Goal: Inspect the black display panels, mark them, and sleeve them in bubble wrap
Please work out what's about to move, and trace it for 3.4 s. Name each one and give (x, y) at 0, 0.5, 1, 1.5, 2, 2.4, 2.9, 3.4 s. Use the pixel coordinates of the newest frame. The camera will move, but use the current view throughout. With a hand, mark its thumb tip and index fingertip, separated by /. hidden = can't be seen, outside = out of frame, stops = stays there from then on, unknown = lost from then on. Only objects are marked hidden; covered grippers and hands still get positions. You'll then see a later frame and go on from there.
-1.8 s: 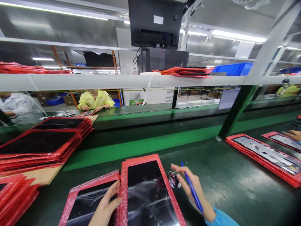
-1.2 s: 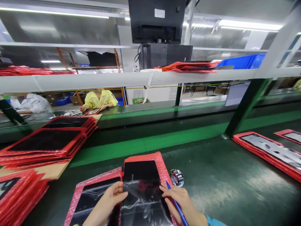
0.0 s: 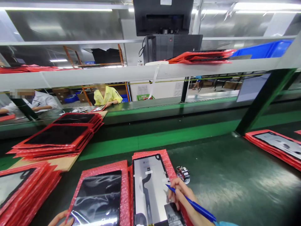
blue pen: (193, 204) (187, 202) (188, 197) (205, 187) (188, 185) (179, 172) (169, 183) (186, 190)
black display panel: (123, 193) (93, 201) stops
red bubble wrap sleeve: (126, 158) (103, 171) stops
black display panel: (151, 191) (151, 191) (152, 189) (144, 179) (121, 167) (135, 176) (131, 172) (142, 170)
right hand: (176, 186)/(170, 188) (165, 196)/(175, 207) (165, 190)/(172, 198) (184, 165)/(175, 165) (162, 166)/(161, 151) (167, 165)/(150, 162) (153, 181)/(147, 155) (168, 183)/(155, 167)

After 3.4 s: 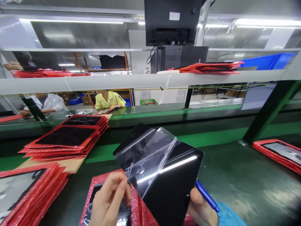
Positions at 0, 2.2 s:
blue pen: (207, 196) (204, 210)
black display panel: (160, 175) (124, 178)
right hand: (189, 188)/(171, 172) (169, 194)/(163, 198)

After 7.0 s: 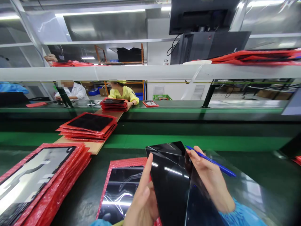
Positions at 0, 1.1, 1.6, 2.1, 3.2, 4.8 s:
blue pen: (212, 161) (214, 164) (214, 165) (234, 177) (237, 195) (230, 223)
black display panel: (179, 187) (178, 188) (180, 189) (177, 193) (184, 204) hidden
left hand: (148, 182)/(150, 154) (150, 180)/(149, 154) (152, 182)/(149, 153) (158, 164)/(148, 152) (161, 195)/(158, 181) unknown
right hand: (196, 159)/(198, 150) (194, 156)/(199, 149) (193, 157)/(199, 152) (215, 165)/(216, 162) (217, 177)/(214, 175) (203, 199)/(202, 206)

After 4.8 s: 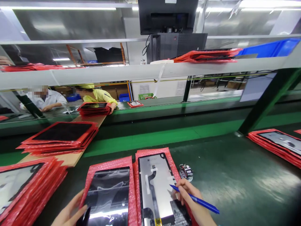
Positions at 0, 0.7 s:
right hand: (176, 186)/(176, 191) (173, 194)/(182, 202)

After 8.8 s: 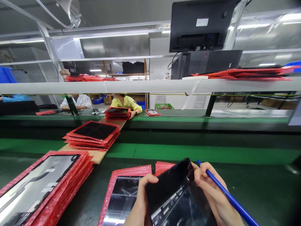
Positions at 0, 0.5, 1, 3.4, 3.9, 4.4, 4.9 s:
blue pen: (227, 194) (227, 187) (225, 185) (244, 207) (253, 217) outside outside
black display panel: (178, 198) (177, 202) (175, 206) hidden (187, 215) (185, 210) (189, 205)
red bubble wrap sleeve: (164, 167) (164, 167) (164, 167) (164, 167) (164, 167) (164, 167) (192, 168)
left hand: outside/(158, 181) (148, 173)/(150, 162) (147, 167)/(149, 158) unknown
right hand: (195, 176)/(203, 174) (202, 169)/(204, 166) (199, 170)/(205, 168) (222, 192)/(218, 193) (228, 194)/(223, 187) (209, 222)/(203, 219) (211, 216)/(204, 214)

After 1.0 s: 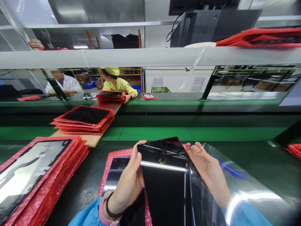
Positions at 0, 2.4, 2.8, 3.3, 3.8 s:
blue pen: (218, 162) (230, 177) (237, 184) (212, 201) (215, 194)
black display panel: (168, 182) hidden (178, 185) (177, 181) (181, 178)
red bubble wrap sleeve: (148, 213) (148, 213) (148, 213) (148, 213) (187, 148)
right hand: (194, 149)/(200, 147) (212, 166)/(208, 167) (218, 167)/(213, 162) (198, 189)/(193, 187) (200, 184)/(194, 183)

